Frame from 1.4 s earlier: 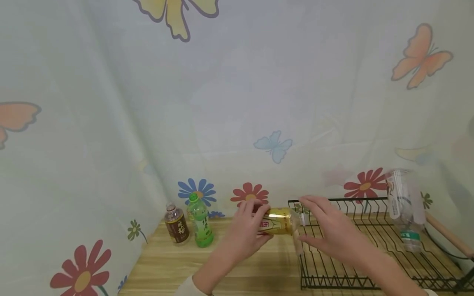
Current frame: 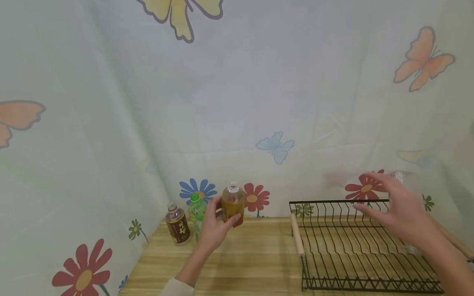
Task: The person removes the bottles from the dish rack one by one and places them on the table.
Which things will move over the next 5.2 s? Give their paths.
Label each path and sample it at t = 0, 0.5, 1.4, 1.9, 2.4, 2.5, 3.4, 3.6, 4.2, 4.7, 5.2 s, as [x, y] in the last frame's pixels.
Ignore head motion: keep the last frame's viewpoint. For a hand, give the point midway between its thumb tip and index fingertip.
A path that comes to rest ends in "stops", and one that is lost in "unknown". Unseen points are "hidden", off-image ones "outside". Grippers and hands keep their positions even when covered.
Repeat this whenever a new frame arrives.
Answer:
yellow and red labeled tea bottle: [233, 206] [233, 212] [231, 223] [232, 226] [231, 227] [231, 227] [230, 228] [230, 228] [231, 229] [231, 228] [232, 225]
clear bottle with white label and green neck band: [406, 189] [406, 189] [406, 189] [406, 208] [405, 209] [406, 209] [403, 209] [401, 209] [399, 208] [398, 207] [392, 199]
left hand: [228, 204] [228, 210] [225, 221] [225, 223] [225, 223] [225, 223] [224, 225] [225, 225] [225, 225] [224, 221] [224, 215]
right hand: [351, 190] [370, 188] [396, 198] [401, 200] [403, 203] [403, 204] [398, 207] [396, 208] [393, 213] [396, 214] [395, 207]

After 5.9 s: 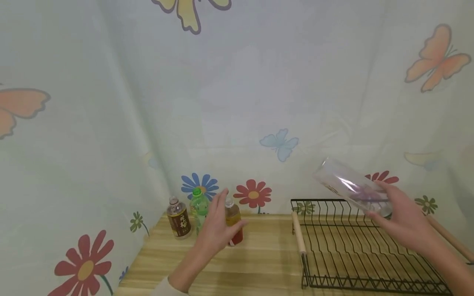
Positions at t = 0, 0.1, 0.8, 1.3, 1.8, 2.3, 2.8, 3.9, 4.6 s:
clear bottle with white label and green neck band: [357, 190] [351, 190] [316, 201] [307, 210] [304, 214] [304, 214] [303, 215] [299, 214] [283, 201]
left hand: [234, 202] [238, 202] [268, 203] [281, 209] [282, 211] [282, 212] [284, 214] [279, 212] [265, 203]
right hand: [361, 196] [356, 194] [325, 203] [309, 210] [303, 213] [300, 212] [294, 215] [297, 211] [319, 204]

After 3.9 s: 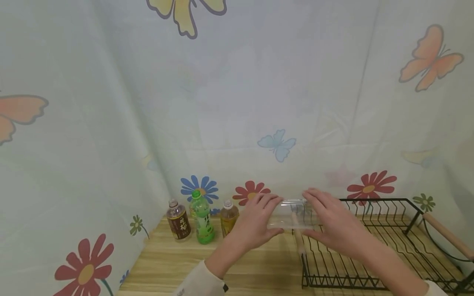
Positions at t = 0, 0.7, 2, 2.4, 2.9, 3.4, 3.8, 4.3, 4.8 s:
clear bottle with white label and green neck band: [298, 215] [282, 201] [269, 201] [268, 208] [268, 216] stops
left hand: [278, 213] [264, 204] [264, 206] [263, 213] [263, 220] [260, 222] stops
right hand: [296, 212] [318, 205] [335, 249] [337, 260] [339, 269] [340, 275] stops

